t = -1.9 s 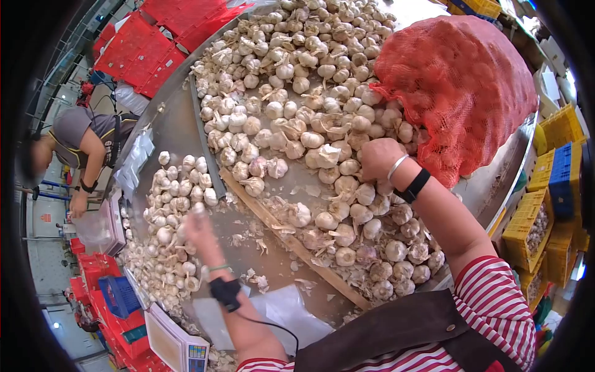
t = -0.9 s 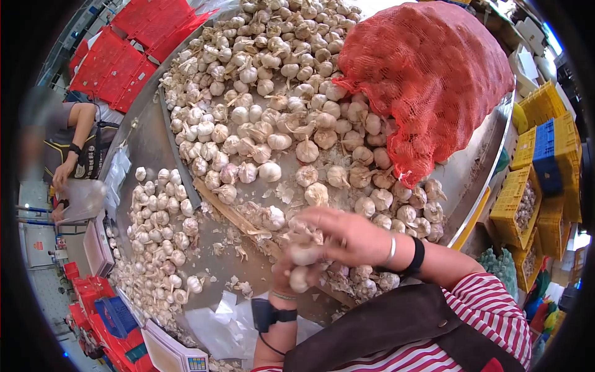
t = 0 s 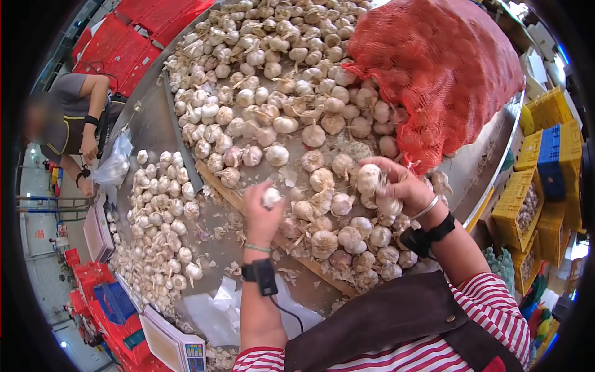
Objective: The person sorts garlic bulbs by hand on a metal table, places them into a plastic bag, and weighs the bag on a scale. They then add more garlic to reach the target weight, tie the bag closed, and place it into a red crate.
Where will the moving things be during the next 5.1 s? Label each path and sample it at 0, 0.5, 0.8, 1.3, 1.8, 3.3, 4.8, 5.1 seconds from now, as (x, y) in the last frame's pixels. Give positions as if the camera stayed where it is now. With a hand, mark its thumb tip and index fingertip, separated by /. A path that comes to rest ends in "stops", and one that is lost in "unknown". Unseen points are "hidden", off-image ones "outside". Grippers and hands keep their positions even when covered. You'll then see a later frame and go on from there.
handful of garlic bulbs: (271, 197) (344, 267) (337, 286) hidden hidden hidden hidden hidden
garlic bulb: (387, 202) (377, 272) (412, 280) hidden hidden hidden hidden hidden
handful of garlic bulbs: hidden hidden hidden hidden (315, 250) (282, 299) hidden hidden
handful of garlic bulbs: hidden hidden hidden hidden hidden hidden (288, 215) (308, 291)
left hand: (278, 199)/(271, 185) (333, 256)/(343, 228) (323, 273)/(345, 256) (213, 240)/(201, 230) (311, 250)/(305, 237) (256, 292)/(278, 267) (296, 218)/(293, 206) (278, 264)/(316, 251)
right hand: (378, 191)/(360, 162) (354, 256)/(342, 250) (424, 254)/(397, 254) (500, 224)/(490, 218) (387, 226)/(382, 218) (300, 296)/(267, 272) (341, 186)/(331, 169) (315, 268)/(291, 246)

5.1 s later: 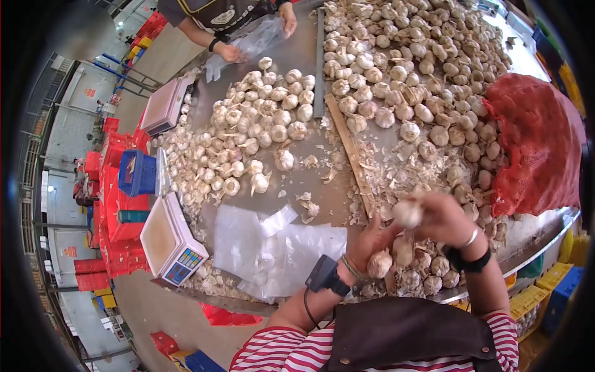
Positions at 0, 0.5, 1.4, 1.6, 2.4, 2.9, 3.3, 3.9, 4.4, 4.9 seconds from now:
handful of garlic bulbs: (390, 251) (270, 159) hidden hidden hidden hidden hidden hidden hidden hidden
handful of garlic bulbs: hidden hidden (403, 229) (404, 231) (275, 162) hidden hidden hidden hidden hidden
handful of garlic bulbs: hidden hidden hidden hidden hidden hidden hidden (421, 268) (300, 149) hidden
left hand: (382, 212)/(412, 220) (246, 159)/(274, 144) (394, 234)/(404, 222) (394, 234)/(405, 221) (251, 162)/(271, 142) (454, 222)/(464, 209) (458, 228)/(459, 219) (410, 239)/(430, 254) (268, 155)/(299, 119) (407, 255)/(418, 244)
right hand: (412, 231)/(406, 201) (435, 197)/(434, 175) (411, 216)/(406, 200) (411, 213)/(406, 197) (470, 229)/(478, 208) (488, 236)/(492, 231) (516, 228)/(509, 221) (432, 274)/(440, 242) (486, 227)/(491, 213) (494, 236)/(495, 226)

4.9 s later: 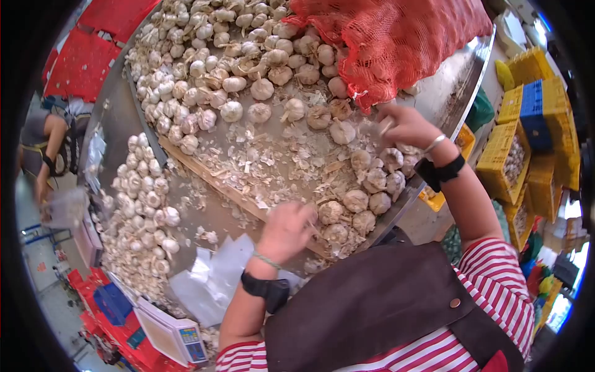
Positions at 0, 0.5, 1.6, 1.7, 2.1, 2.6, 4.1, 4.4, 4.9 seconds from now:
garlic bulb: hidden hidden (364, 193) (379, 199) (392, 235) (471, 208) hidden hidden hidden
garlic bulb: hidden hidden (339, 211) (324, 200) (364, 211) hidden hidden hidden hidden
left hand: (303, 221)/(305, 205) (206, 196)/(240, 181) (340, 215)/(335, 199) (327, 207)/(325, 193) (362, 223)/(356, 200) (345, 245)/(346, 227) (231, 202)/(223, 190) (361, 229)/(369, 212) (352, 170)/(362, 155)
right hand: (388, 134)/(384, 122) (391, 125)/(397, 115) (373, 201)/(358, 186) (389, 200)/(365, 185) (393, 219)/(371, 210) (487, 196)/(472, 183) (390, 168)/(389, 160) (418, 147)/(409, 131) (407, 145)/(401, 139)

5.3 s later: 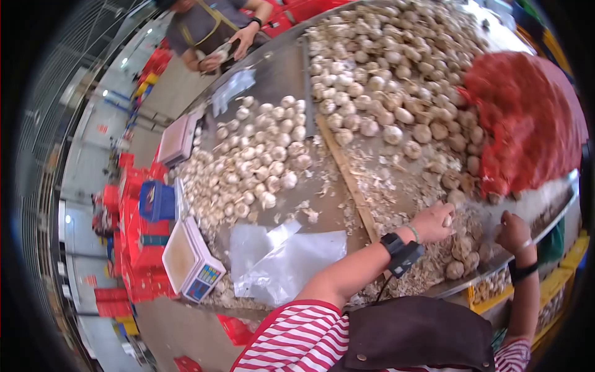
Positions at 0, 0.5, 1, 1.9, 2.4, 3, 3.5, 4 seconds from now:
handful of garlic bulbs: (447, 220) (396, 275) (253, 179) hidden hidden hidden hidden hidden
large garlic bulb: hidden hidden hidden hidden hidden hidden (283, 157) (338, 236)
left hand: (443, 225)/(448, 216) (399, 273)/(414, 255) (246, 175)/(246, 172) (243, 152)/(226, 147) (287, 149)/(281, 138) (278, 118)/(279, 102) (284, 164)/(286, 146) (329, 246)/(343, 219)
right hand: (499, 234)/(503, 224) (397, 286)/(392, 249) (448, 244)/(452, 224) (477, 243)/(484, 239) (477, 244)/(483, 241) (480, 247)/(484, 244) (479, 245)/(484, 243) (477, 243)/(482, 242)

